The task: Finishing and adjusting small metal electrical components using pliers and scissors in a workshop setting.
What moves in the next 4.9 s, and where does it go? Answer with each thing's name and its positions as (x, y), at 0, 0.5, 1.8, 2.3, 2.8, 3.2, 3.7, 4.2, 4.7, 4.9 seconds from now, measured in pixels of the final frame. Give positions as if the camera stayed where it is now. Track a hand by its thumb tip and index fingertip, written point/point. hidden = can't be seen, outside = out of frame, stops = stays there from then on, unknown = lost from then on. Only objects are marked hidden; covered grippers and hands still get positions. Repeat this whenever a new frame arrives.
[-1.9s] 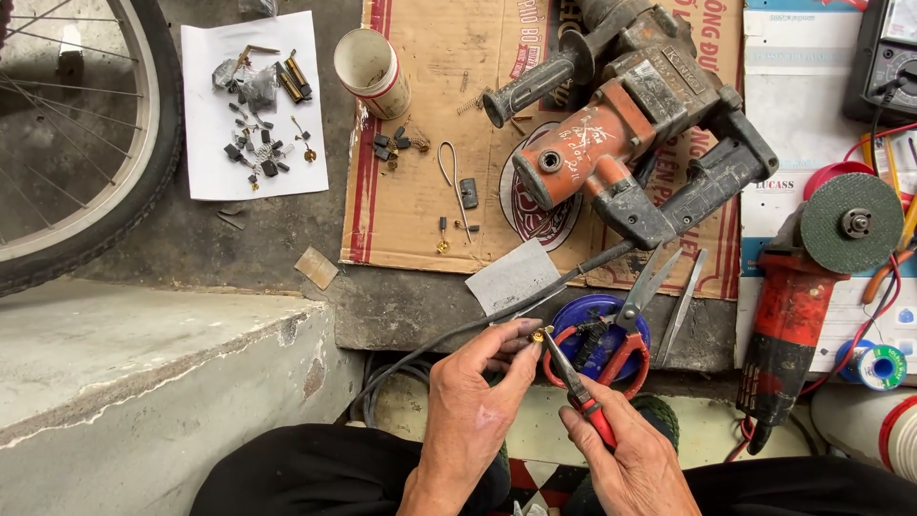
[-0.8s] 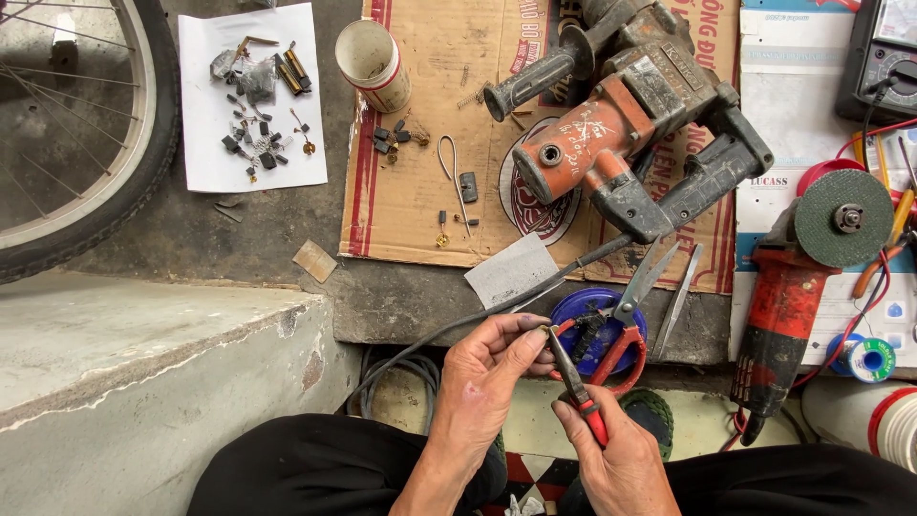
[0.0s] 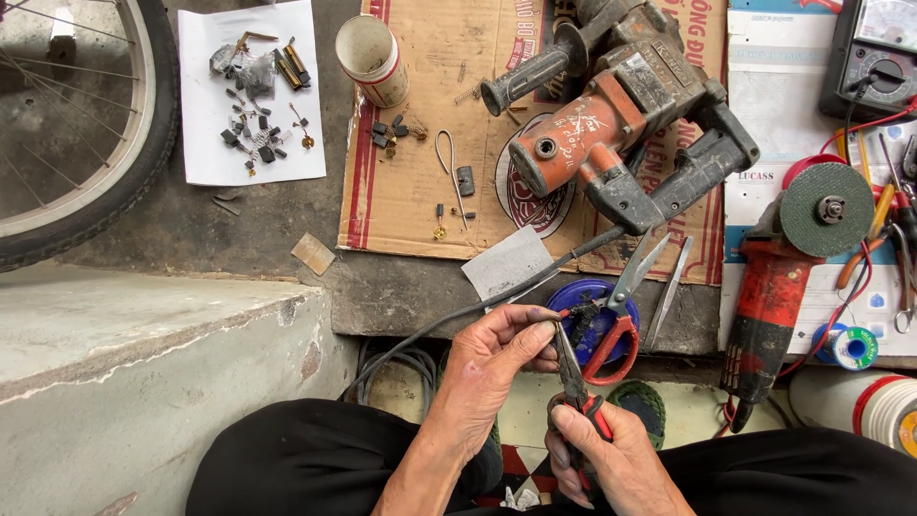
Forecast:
carbon brush with spring and brass cap: (555, 322) (563, 362) (581, 495) outside outside outside outside outside (580, 505) (573, 496)
red and black needle-nose pliers: (577, 393) (595, 453) outside outside outside outside outside outside outside outside
left hand: (546, 334)/(555, 321) (554, 377)/(561, 350) outside outside/(577, 514) outside outside outside outside outside/(576, 515) outside/(563, 503)
right hand: (561, 413)/(560, 434) (576, 440)/(576, 470) outside/(622, 452) outside/(625, 475) outside/(616, 468) outside/(602, 460) outside/(593, 476) outside/(618, 467) (616, 503)/(621, 449) (623, 502)/(618, 465)

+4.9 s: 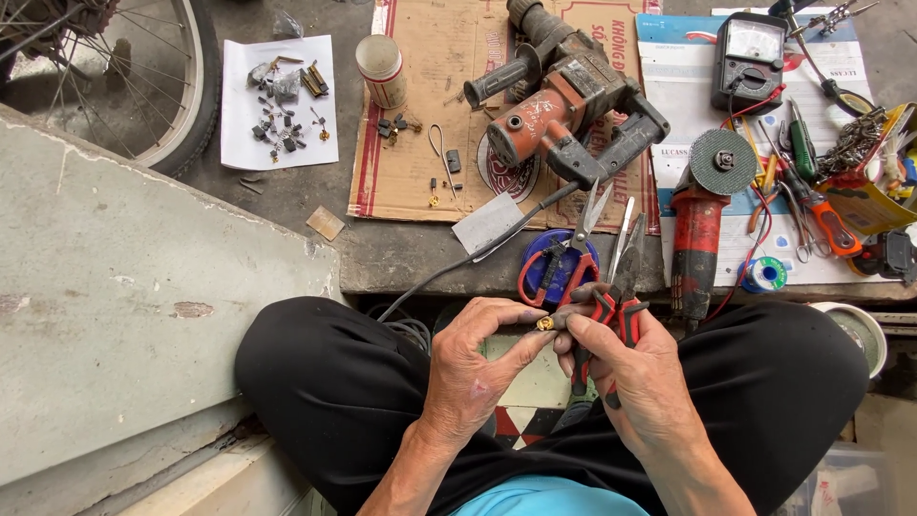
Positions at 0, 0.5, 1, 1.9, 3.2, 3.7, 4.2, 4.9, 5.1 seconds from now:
carbon brush with spring and brass cap: (546, 324) (544, 325) (543, 322) (531, 283) (515, 274) (558, 270) (555, 275) stops
red and black needle-nose pliers: (618, 298) (612, 299) (612, 303) (622, 221) (643, 218) stops
large red-handled scissors: (576, 245) (576, 245) (576, 245) (576, 245) (596, 270) (615, 354) (584, 348) stops
left hand: (548, 346)/(538, 321) (543, 339)/(531, 321) (548, 340)/(536, 326) (532, 303)/(527, 280) (515, 293)/(514, 275) (559, 292)/(555, 272) (555, 294)/(554, 278) (550, 297)/(548, 280) (549, 295)/(547, 281)
right hand: (581, 321)/(577, 307) (575, 325)/(573, 300) (568, 330)/(573, 295) (611, 244)/(614, 249) (595, 282)/(589, 289) (581, 374)/(580, 362) (567, 364)/(563, 376) (570, 360)/(557, 374) (570, 360)/(549, 362)

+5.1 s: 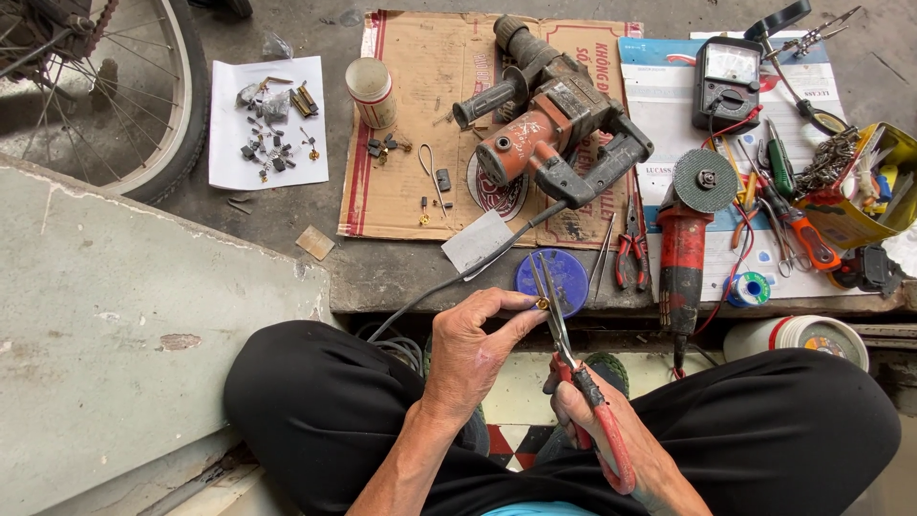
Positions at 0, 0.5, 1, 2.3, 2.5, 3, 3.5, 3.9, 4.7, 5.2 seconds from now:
carbon brush with spring and brass cap: (542, 302) (543, 303) (541, 301) (540, 298) (538, 296) (542, 296) (539, 294) (535, 288) stops
left hand: (539, 319)/(538, 305) (541, 320)/(540, 306) (539, 321)/(537, 305) (537, 315)/(538, 298) (536, 314)/(537, 296) (541, 313)/(543, 297) (536, 311)/(539, 294) (526, 306)/(531, 284) (525, 306)/(523, 279) (524, 306)/(523, 282)
right hand: (562, 381)/(541, 382) (560, 381)/(545, 391) (558, 382)/(551, 400) (564, 374)/(552, 398) (558, 374)/(552, 397) (557, 375)/(545, 391) (558, 374)/(555, 400) (562, 372)/(572, 397) (554, 363)/(546, 381) (550, 364)/(559, 388)

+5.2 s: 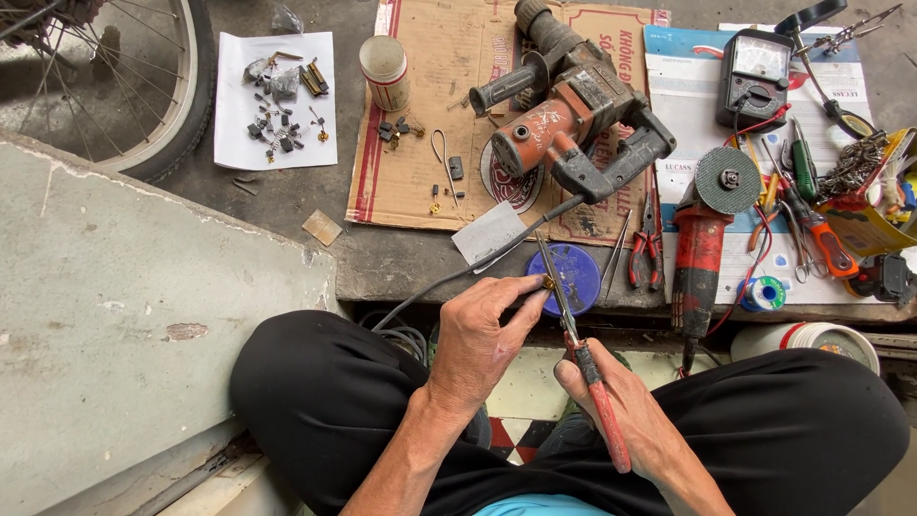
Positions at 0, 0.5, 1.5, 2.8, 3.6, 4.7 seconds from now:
carbon brush with spring and brass cap: (549, 282) (548, 279) (581, 297) (615, 337) (615, 325) (593, 321)
large red-handled scissors: (579, 351) (579, 347) (630, 237) stops
left hand: (542, 304)/(543, 279) (542, 297)/(544, 272) (575, 321)/(584, 291) (605, 369)/(613, 328) (617, 353)/(626, 312) (596, 347)/(599, 314)
right hand: (563, 363)/(570, 387) (561, 366)/(567, 373) (601, 306)/(591, 291) (626, 368)/(640, 319) (637, 330)/(637, 302) (617, 321)/(606, 320)

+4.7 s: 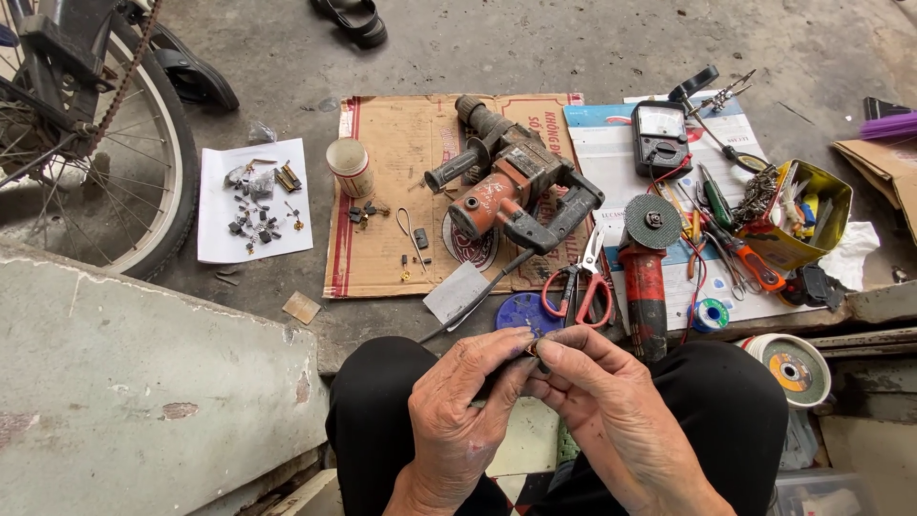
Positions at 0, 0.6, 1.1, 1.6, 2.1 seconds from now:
carbon brush with spring and brass cap: (532, 348) (527, 338) (483, 305) (439, 213) (441, 200)
left hand: (533, 369)/(527, 340) (522, 359)/(516, 326) (472, 320)/(478, 299) (438, 224)/(440, 212) (441, 208)/(440, 197)
right hand: (556, 346)/(548, 347) (551, 340)/(538, 334) (508, 319)/(504, 294) (560, 273)/(560, 241) (588, 302)/(591, 275)

